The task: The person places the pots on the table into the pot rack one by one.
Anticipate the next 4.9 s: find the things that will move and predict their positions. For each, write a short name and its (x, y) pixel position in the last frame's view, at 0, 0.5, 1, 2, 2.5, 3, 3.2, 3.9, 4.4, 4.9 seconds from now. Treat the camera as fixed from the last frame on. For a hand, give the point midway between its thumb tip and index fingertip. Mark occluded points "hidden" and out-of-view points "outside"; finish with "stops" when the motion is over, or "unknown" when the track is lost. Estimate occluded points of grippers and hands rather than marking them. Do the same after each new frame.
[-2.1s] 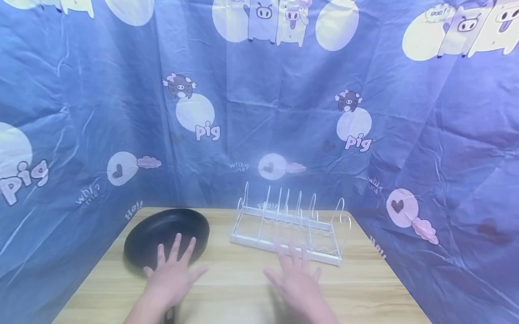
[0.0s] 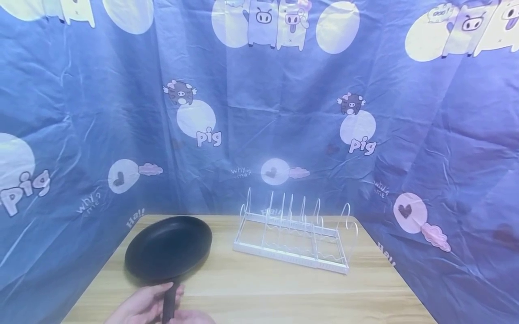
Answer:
black frying pan: (169, 250) (168, 246) (173, 241) (189, 222) (203, 209) (225, 194) (234, 189) (262, 186) (261, 197) (260, 205)
left hand: (178, 290) (182, 281) (184, 276) (201, 268) (214, 269) (229, 260) (233, 256) (255, 250) (254, 253) (251, 257)

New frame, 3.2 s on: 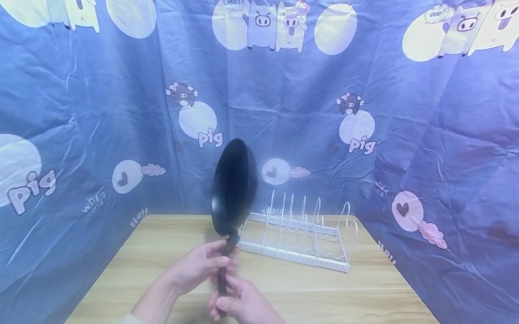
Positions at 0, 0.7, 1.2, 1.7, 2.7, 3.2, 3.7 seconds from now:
black frying pan: (234, 188) (262, 185) (261, 196) (260, 204) (261, 209) stops
left hand: (233, 253) (255, 248) (254, 250) (251, 255) (255, 254) (251, 254) (248, 255)
right hand: (214, 292) (230, 279) (231, 279) (231, 280) (233, 277) (235, 278) (235, 281)

